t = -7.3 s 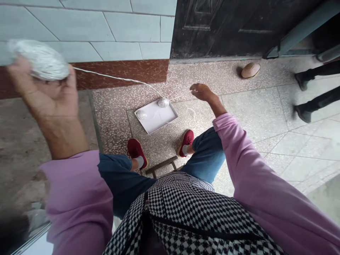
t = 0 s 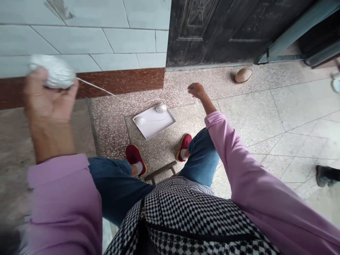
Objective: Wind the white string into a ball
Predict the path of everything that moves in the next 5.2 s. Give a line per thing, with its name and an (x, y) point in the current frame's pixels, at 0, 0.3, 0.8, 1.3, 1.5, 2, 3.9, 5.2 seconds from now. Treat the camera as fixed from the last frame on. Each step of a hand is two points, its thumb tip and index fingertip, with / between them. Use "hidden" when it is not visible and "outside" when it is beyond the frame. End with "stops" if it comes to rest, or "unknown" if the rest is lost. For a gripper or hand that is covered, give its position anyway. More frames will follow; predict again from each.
large ball of white string: (53, 72) (119, 75) (119, 89) (137, 97) (130, 88) (136, 98) (47, 75) (57, 74)
left hand: (52, 71)/(41, 73) (117, 76)/(108, 75) (129, 90)/(117, 83) (137, 100)/(136, 90) (130, 95)/(126, 82) (141, 100)/(135, 94) (35, 73)/(37, 77) (59, 78)/(51, 78)
right hand: (188, 91)/(184, 91) (136, 91)/(134, 83) (117, 104)/(137, 110) (131, 83)/(150, 96) (135, 98)/(145, 105) (130, 86)/(149, 96) (178, 85)/(174, 84) unknown

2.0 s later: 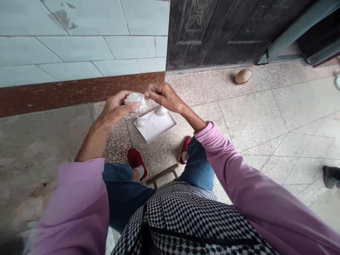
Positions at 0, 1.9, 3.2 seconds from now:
large ball of white string: (137, 103) (50, 83) (60, 82)
left hand: (142, 105)/(136, 98) (39, 81)/(41, 85) (61, 85)/(54, 86)
right hand: (131, 91)/(149, 100) (178, 88)/(174, 87) unknown

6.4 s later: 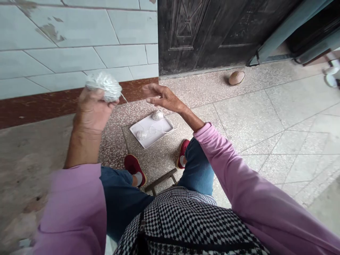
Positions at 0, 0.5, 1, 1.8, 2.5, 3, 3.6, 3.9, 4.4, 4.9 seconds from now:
large ball of white string: (104, 86) (135, 99) (135, 100) (138, 105) (141, 97) (144, 102) (140, 106) (136, 106) (126, 100) (143, 114)
left hand: (108, 92)/(97, 90) (138, 106)/(129, 102) (138, 107)/(132, 114) (138, 102)/(136, 110) (141, 110)/(140, 113) (143, 114)/(139, 118) (139, 108)/(136, 112) (140, 112)/(131, 112) (133, 104)/(125, 101) (144, 119)/(142, 110)
right hand: (140, 101)/(138, 91) (135, 112)/(132, 90) (131, 116)/(132, 92) (141, 114)/(123, 97) (135, 112)/(132, 86) (146, 112)/(132, 96) (149, 115)/(124, 100) (142, 117)/(124, 93) (120, 130)/(132, 130) (148, 82)/(151, 94)

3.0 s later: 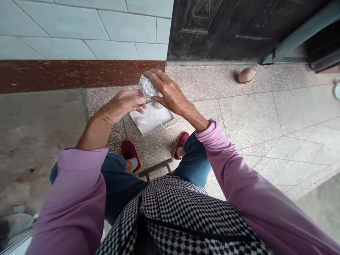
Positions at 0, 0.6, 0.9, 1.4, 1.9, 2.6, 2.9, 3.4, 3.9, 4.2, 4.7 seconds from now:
large ball of white string: (149, 85) (145, 88) (140, 87) (130, 80) (147, 98) (106, 75) (135, 98) (137, 96) (129, 84) (122, 79) (141, 90)
left hand: (147, 98)/(142, 102) (144, 90)/(139, 95) (144, 95)/(135, 94) (137, 85)/(128, 80) (147, 103)/(146, 94) (109, 78)/(109, 78) (139, 106)/(137, 90) (140, 107)/(136, 89) (137, 95)/(117, 77) (136, 91)/(116, 71) (146, 99)/(140, 83)
right hand: (149, 97)/(137, 77) (152, 100)/(128, 80) (145, 101)/(129, 72) (121, 111)/(134, 113) (156, 63)/(157, 78) (186, 82)/(181, 84) (167, 85)/(158, 79) (137, 83)/(150, 97) (142, 79)/(142, 93) (139, 85)/(134, 77) (133, 89)/(135, 73)

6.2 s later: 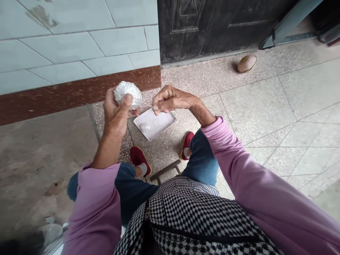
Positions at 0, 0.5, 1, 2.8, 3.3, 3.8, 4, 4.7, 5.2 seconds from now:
large ball of white string: (128, 96) (141, 101) (133, 96) (90, 89) (96, 90) (105, 90) (123, 93) (125, 97) (122, 97)
left hand: (131, 97)/(122, 90) (140, 104)/(139, 93) (137, 104)/(123, 90) (74, 80)/(91, 94) (80, 77)/(96, 94) (86, 83)/(104, 88) (103, 82)/(118, 86) (110, 86)/(124, 91) (130, 97)/(119, 93)
right hand: (141, 105)/(158, 113) (147, 76)/(160, 101) (140, 105)/(149, 113) unknown

